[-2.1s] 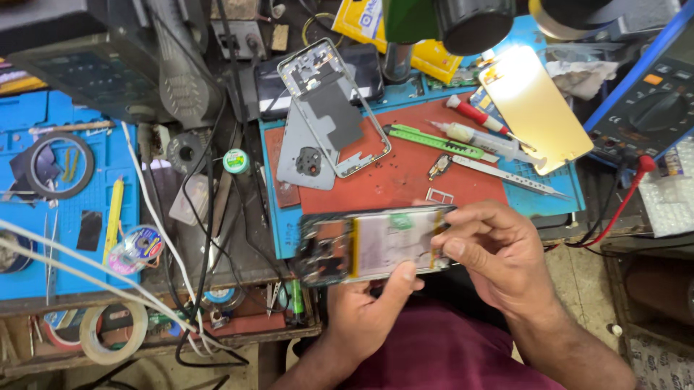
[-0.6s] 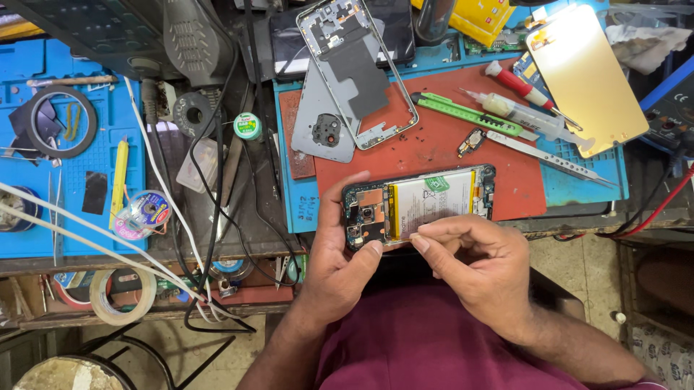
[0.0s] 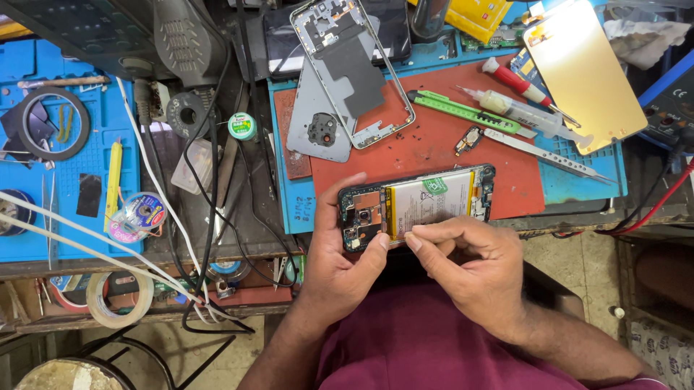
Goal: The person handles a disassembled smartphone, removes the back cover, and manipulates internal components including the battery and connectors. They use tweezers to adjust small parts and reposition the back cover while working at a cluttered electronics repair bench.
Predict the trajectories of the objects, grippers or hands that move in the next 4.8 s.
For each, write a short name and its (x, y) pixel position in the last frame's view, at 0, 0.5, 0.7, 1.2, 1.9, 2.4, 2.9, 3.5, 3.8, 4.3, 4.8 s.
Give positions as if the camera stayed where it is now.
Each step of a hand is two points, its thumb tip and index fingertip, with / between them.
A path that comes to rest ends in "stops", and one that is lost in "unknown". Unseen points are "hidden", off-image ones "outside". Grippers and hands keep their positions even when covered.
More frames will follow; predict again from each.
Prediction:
opened smartphone with exposed battery: (416, 208) (419, 210) (419, 210) (419, 215) (430, 246) (431, 252) (412, 235) (419, 238) (421, 239) (425, 254) (433, 273)
left hand: (384, 240)/(362, 177) (387, 237)/(366, 178) (385, 239)/(365, 178) (384, 242)/(359, 178) (373, 295)/(379, 186) (389, 293)/(372, 188) (370, 279)/(356, 176) (377, 286)/(361, 181) (424, 300)/(365, 181) (426, 296)/(380, 201) (451, 366)/(390, 224)
right hand: (416, 242)/(417, 232) (416, 244)/(418, 232) (426, 247)/(422, 224) (510, 224)/(533, 188) (506, 249)/(508, 194) (451, 297)/(452, 275) (429, 287)/(450, 257) (437, 278)/(447, 267) (446, 287)/(446, 273) (452, 314)/(452, 287) (497, 288)/(504, 268)

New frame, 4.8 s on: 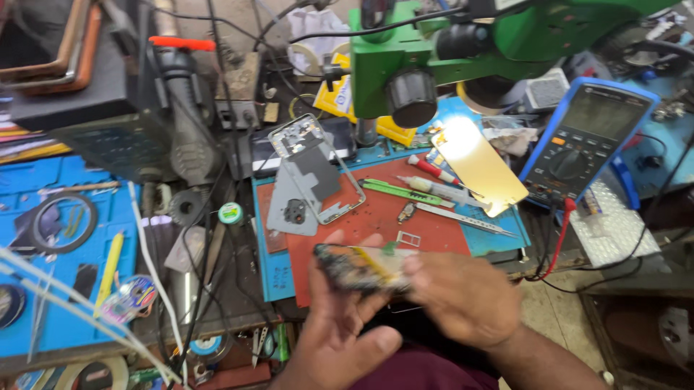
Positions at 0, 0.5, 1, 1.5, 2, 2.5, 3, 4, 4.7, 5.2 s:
opened smartphone with exposed battery: (371, 269) (381, 257) (373, 265) (364, 272) (331, 277) (301, 305) (302, 304) (360, 252) (353, 251) (358, 257)
phone mid-frame with black sheet: (317, 169) (317, 169) (317, 169) (317, 169) (317, 169) (300, 169) (318, 167) (372, 245) (354, 248) (360, 254)
left hand: (388, 331)/(339, 237) (364, 294)/(333, 239) unknown
right hand: (417, 279)/(416, 261) (414, 239)/(388, 236) (403, 243)/(384, 236) (361, 329)/(363, 291) (376, 331)/(370, 224) (323, 171)/(329, 142) (336, 185)/(333, 170) (414, 304)/(414, 218) (395, 305)/(401, 224) (400, 311)/(416, 232)

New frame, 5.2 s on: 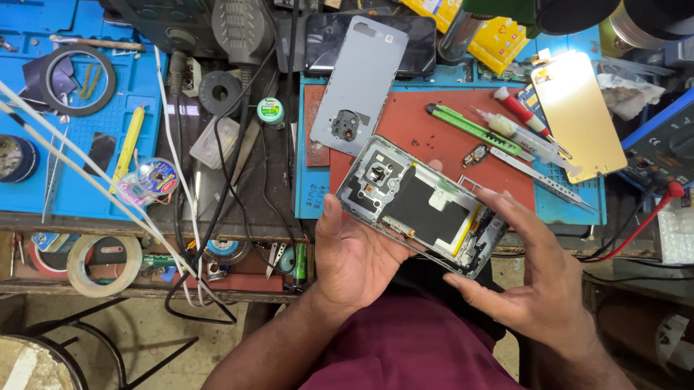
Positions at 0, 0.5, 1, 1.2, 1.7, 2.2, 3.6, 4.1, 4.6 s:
opened smartphone with exposed battery: (421, 210) (422, 207) (416, 207) (413, 210) (392, 239) (389, 228) hidden hidden hidden
phone mid-frame with black sheet: (422, 207) (422, 205) (417, 204) (415, 207) (397, 236) (391, 227) hidden hidden (352, 123)
left hand: (321, 198)/(404, 161) (361, 202)/(411, 164) (369, 204)/(410, 170) (367, 208)/(404, 172) (387, 286)/(357, 182) (326, 270)/(348, 170) unknown
right hand: (449, 280)/(503, 197) (452, 273)/(498, 194) (450, 279)/(498, 188) (448, 282)/(493, 191) (440, 301)/(464, 206) (441, 288)/(464, 184) (443, 182)/(433, 161) (451, 159)/(443, 144) (506, 229)/(497, 218)

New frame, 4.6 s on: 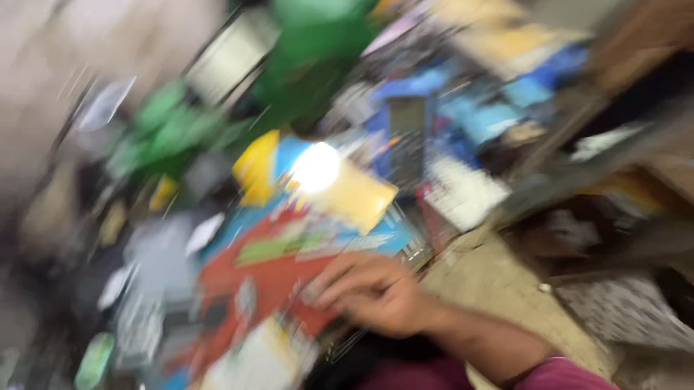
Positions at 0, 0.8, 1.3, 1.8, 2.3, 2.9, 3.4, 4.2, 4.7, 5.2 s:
opened smartphone with exposed battery: hidden (255, 379) (246, 382) (272, 389) (312, 374) (309, 366) (292, 374) (268, 377) stops
small black phone speaker module: hidden (322, 317) (336, 308) (334, 293) (315, 310) (314, 304) (338, 275) (324, 320) (327, 323) (331, 326)
right hand: (343, 306)/(330, 304) (333, 323)/(327, 308) (340, 309)/(329, 295) (343, 289)/(333, 284) (321, 307)/(316, 301) (339, 245)/(336, 235) (347, 278)/(337, 265) (333, 326)/(327, 313) (335, 331)/(316, 303) (344, 336)/(320, 292)

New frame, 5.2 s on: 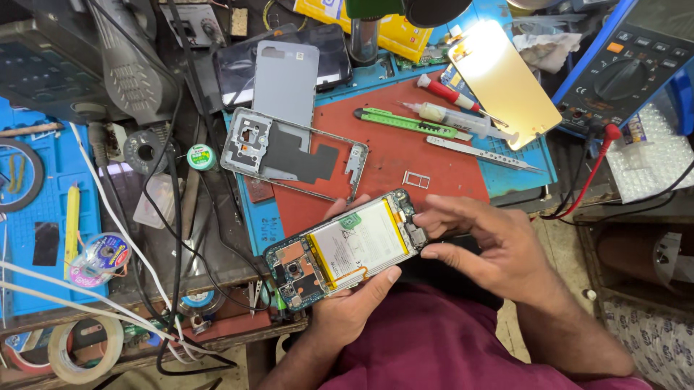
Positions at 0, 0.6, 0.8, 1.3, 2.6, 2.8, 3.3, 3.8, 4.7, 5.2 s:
opened smartphone with exposed battery: (345, 250) (348, 248) (348, 250) (357, 246) (359, 245) (356, 246) (364, 248) (351, 246) (343, 266) (336, 258)
small black phone speaker module: (418, 235) (421, 237) (423, 239) (434, 246) hidden hidden (436, 238) hidden hidden hidden
left hand: (391, 271)/(343, 202) (394, 272)/(349, 200) (395, 275)/(351, 200) (400, 281)/(359, 200) (405, 277)/(363, 199) (404, 274)/(362, 198) (409, 274)/(368, 200) (398, 272)/(358, 200) (395, 285)/(353, 218) (384, 279)/(335, 210)
right hand: (433, 252)/(430, 198) (439, 263)/(422, 202) (439, 262)/(418, 206) (447, 262)/(442, 224) (447, 263)/(438, 242) (444, 259)/(434, 230) (442, 256)/(428, 206) (435, 255)/(425, 219) (423, 246)/(422, 243) (419, 246)/(407, 238)

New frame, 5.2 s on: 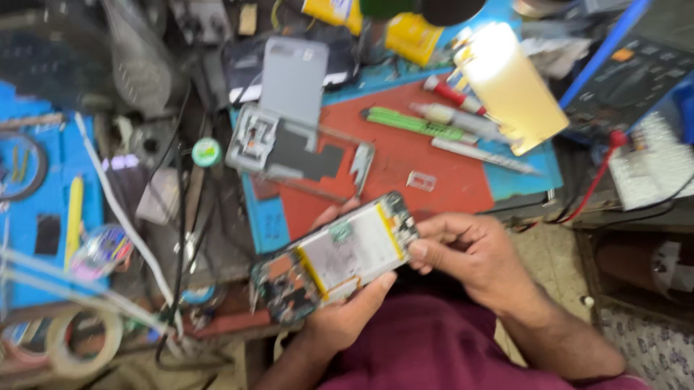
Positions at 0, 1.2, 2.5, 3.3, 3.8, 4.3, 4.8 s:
opened smartphone with exposed battery: (336, 258) (301, 256) (350, 233) (350, 223) (354, 231) (361, 256) (405, 306)
phone mid-frame with black sheet: (300, 153) (355, 186) (357, 224) (356, 219) (357, 229) (360, 255) (404, 303)
left hand: (384, 280)/(337, 210) (312, 289)/(302, 244) (258, 255)/(340, 205) (301, 231)/(353, 204) (313, 241)/(347, 216) (324, 265)/(341, 226) (387, 308)/(404, 301)
right hand: (418, 248)/(407, 240) (388, 181)/(389, 164) (399, 283)/(406, 212) (398, 278)/(399, 198) (416, 282)/(420, 202) (441, 249)/(428, 240) (448, 302)/(434, 255)

